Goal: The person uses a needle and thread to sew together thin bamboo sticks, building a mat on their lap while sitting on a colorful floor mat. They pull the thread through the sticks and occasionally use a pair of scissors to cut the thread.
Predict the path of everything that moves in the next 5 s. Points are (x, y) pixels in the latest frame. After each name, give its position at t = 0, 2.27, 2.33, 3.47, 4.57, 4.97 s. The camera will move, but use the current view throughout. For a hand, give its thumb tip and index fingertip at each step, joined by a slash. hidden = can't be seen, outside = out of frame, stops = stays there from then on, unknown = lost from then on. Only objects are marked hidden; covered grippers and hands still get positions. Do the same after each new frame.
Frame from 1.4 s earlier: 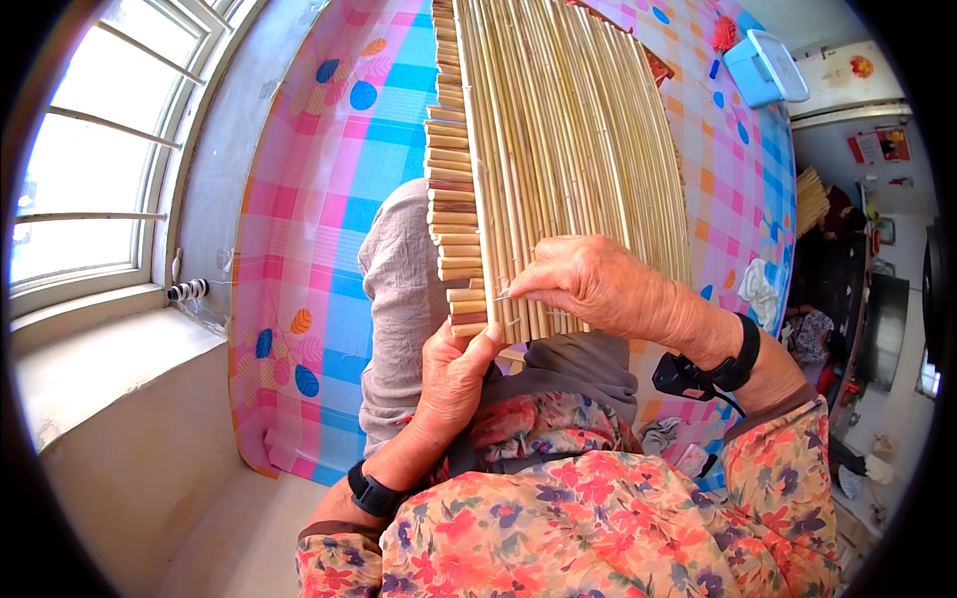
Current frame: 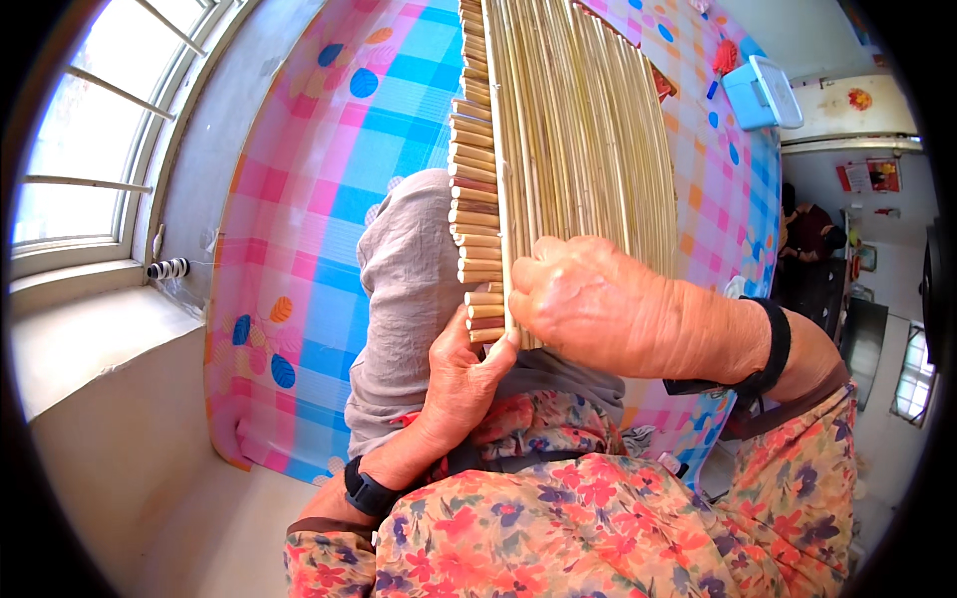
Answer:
bamboo stick mat: (565, 157) (719, 216) (714, 213) (725, 222) (729, 222) (722, 223)
left hand: (514, 330)/(507, 304) (640, 384)/(712, 343) (633, 377)/(700, 340) (649, 348)/(695, 315) (653, 346)/(707, 311) (652, 354)/(693, 317)
right hand: (545, 316)/(541, 305) (671, 297)/(698, 242) (669, 303)/(700, 248) (672, 373)/(682, 373) (663, 384)/(671, 361) (660, 379)/(677, 361)

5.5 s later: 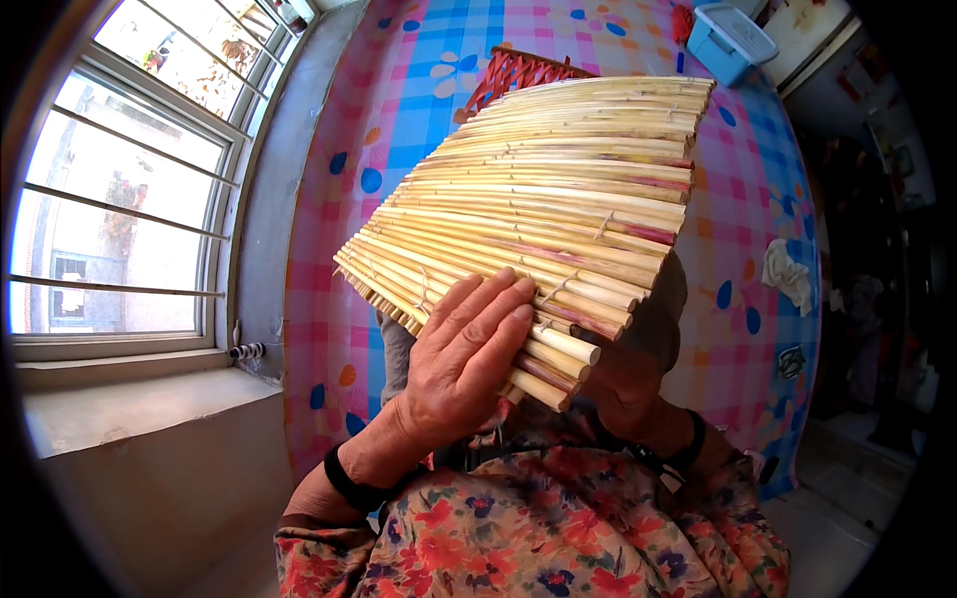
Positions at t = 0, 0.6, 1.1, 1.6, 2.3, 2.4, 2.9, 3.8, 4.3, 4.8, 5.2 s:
bamboo stick mat: (538, 217) (533, 217) (528, 217) (533, 220) (538, 224) (539, 226) (538, 223) (527, 223) (490, 230) (466, 219) (451, 203)
right hand: (571, 375)/(561, 357) (567, 370)/(554, 355) (557, 370)/(545, 345) (550, 366)/(546, 355) (562, 364)/(569, 386) (561, 363)/(568, 386) (550, 366)/(552, 384) (579, 330)/(545, 321) (542, 373)/(546, 362) (496, 368)/(505, 362) (455, 329)/(465, 326)

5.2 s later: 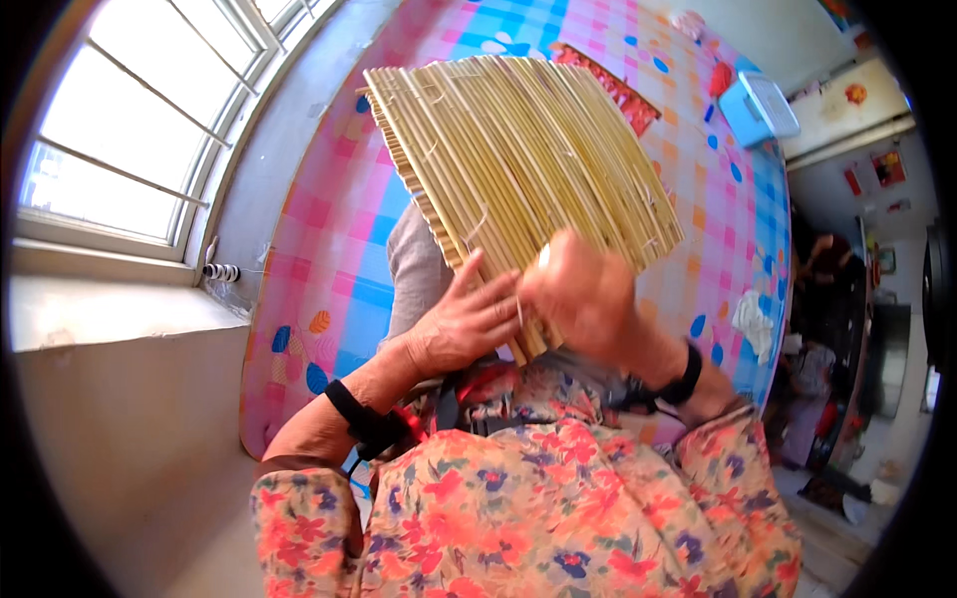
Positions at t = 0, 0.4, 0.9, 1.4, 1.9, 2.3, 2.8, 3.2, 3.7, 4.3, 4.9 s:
needle with white thread: (520, 309) (542, 257) (473, 246) (526, 297) (511, 321) (512, 330) stops
left hand: (492, 339)/(511, 322) (471, 321)/(494, 289) (522, 336)/(527, 330) (501, 339)/(509, 324) (507, 348)/(518, 338) (506, 350)/(517, 337) (502, 346)/(512, 331) (500, 345)/(512, 330) (500, 350)/(510, 332) stops
right hand: (532, 290)/(541, 290) (558, 209)/(536, 232) (494, 234)/(476, 259) (520, 257)/(509, 248) (537, 327)/(534, 320) (539, 338)/(530, 332) (537, 337)/(522, 322) (537, 333)/(528, 326) stops

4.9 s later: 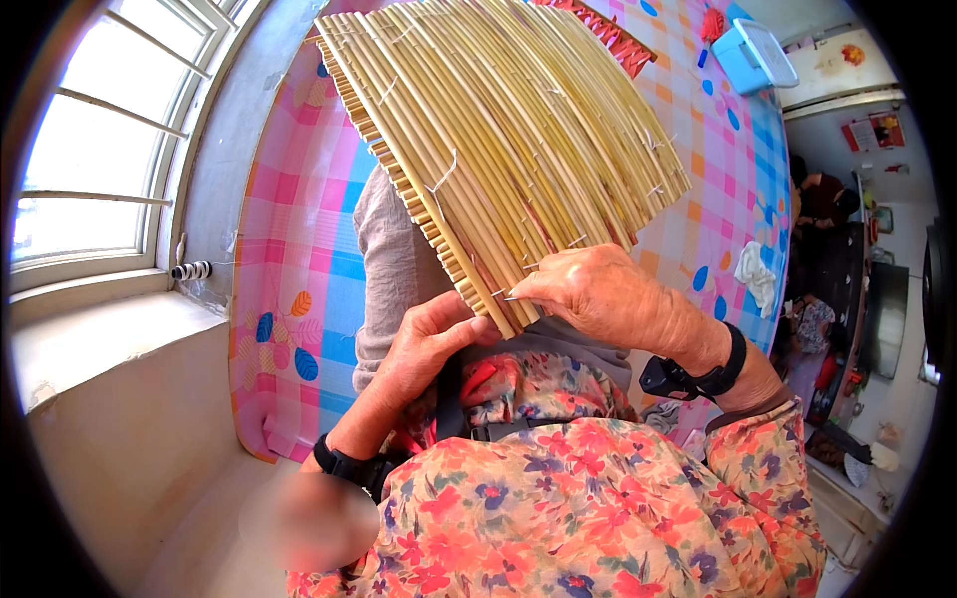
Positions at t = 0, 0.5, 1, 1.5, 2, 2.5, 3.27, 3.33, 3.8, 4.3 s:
bamboo stick mat: (502, 135) (502, 133) (501, 133) (503, 135) (504, 134) (508, 135) (518, 135) (521, 133) (558, 108) outside
needle with white thread: (511, 298) (508, 296) (506, 295) (528, 285) (531, 279) (518, 289) (548, 262) (552, 260) (650, 182) hidden
left hand: (485, 323)/(497, 304) (484, 323)/(497, 306) (483, 321)/(495, 310) (481, 318)/(493, 311) (479, 320)/(492, 312) (484, 323)/(496, 306) (451, 316)/(457, 290) (452, 308)/(465, 281) (521, 263)/(548, 203) (542, 20)/outside
right hand: (542, 300)/(525, 294) (536, 299)/(522, 292) (537, 297)/(523, 289) (552, 279)/(545, 273) (556, 275)/(554, 266) (544, 300)/(537, 290) (569, 277)/(562, 269) (576, 270)/(569, 263) (663, 197)/(654, 186) unknown

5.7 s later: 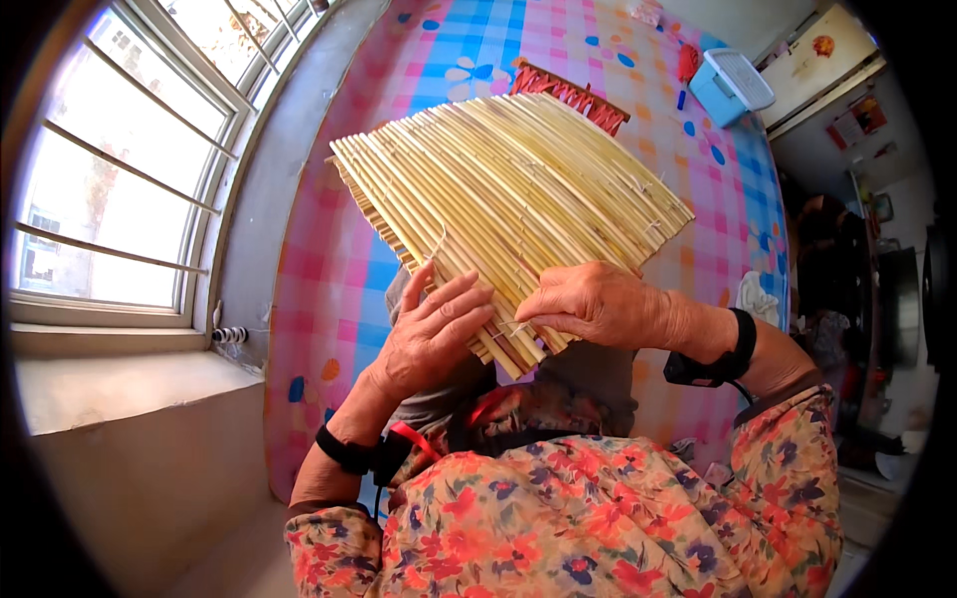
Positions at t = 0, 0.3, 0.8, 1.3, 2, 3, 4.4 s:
bamboo stick mat: (508, 206) (503, 210) (495, 218) (494, 217) (489, 219) (480, 219) (470, 217)
needle with white thread: (517, 323) (510, 336) (508, 348) (510, 347) (509, 345) (500, 341) (517, 331)
left hand: (469, 337)/(486, 307) (483, 359)/(483, 310) (480, 362)/(480, 312) (483, 363)/(482, 312) (480, 366)/(484, 312) (490, 359)/(491, 313) (492, 345)/(495, 308)
right hand: (538, 319)/(524, 309) (541, 335)/(521, 329) (547, 342)/(538, 340) (551, 342)/(537, 339) (549, 338)/(533, 335) (542, 345)/(540, 336) (562, 325)/(556, 320)

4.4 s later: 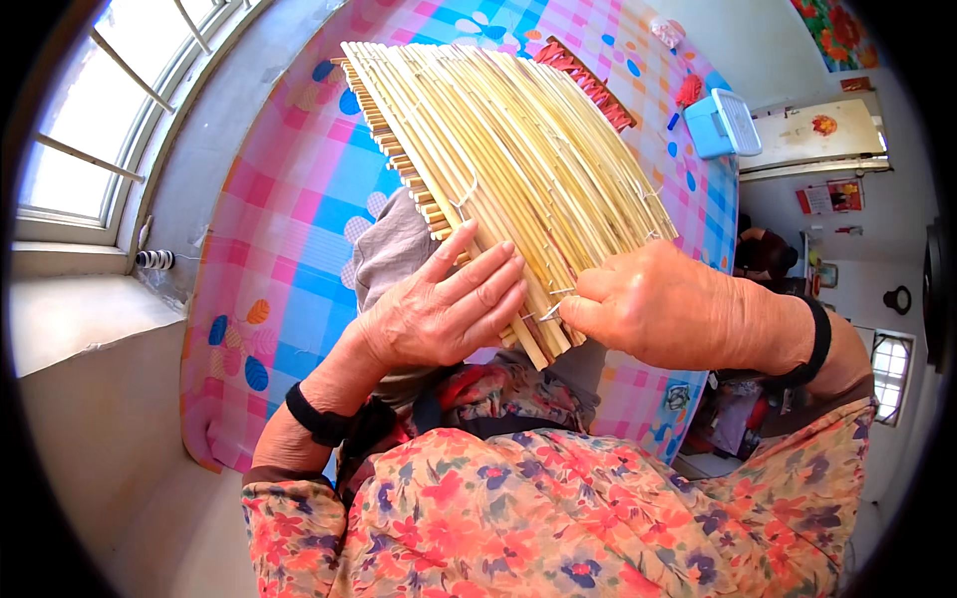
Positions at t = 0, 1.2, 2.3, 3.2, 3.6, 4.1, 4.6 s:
bamboo stick mat: (511, 172) (506, 170) (504, 170) (677, 61) (851, 259) (807, 297) (773, 255)
needle with white thread: (550, 314) (547, 314) (539, 318) (794, 130) hidden hidden hidden
left hand: (497, 323)/(517, 282) (497, 321)/(513, 288) (498, 318)/(515, 286) (764, 181)/(770, 115) unknown
right hand: (604, 318)/(600, 311) (591, 335)/(591, 325) (569, 334)/(575, 326) (813, 204)/(796, 142) unknown

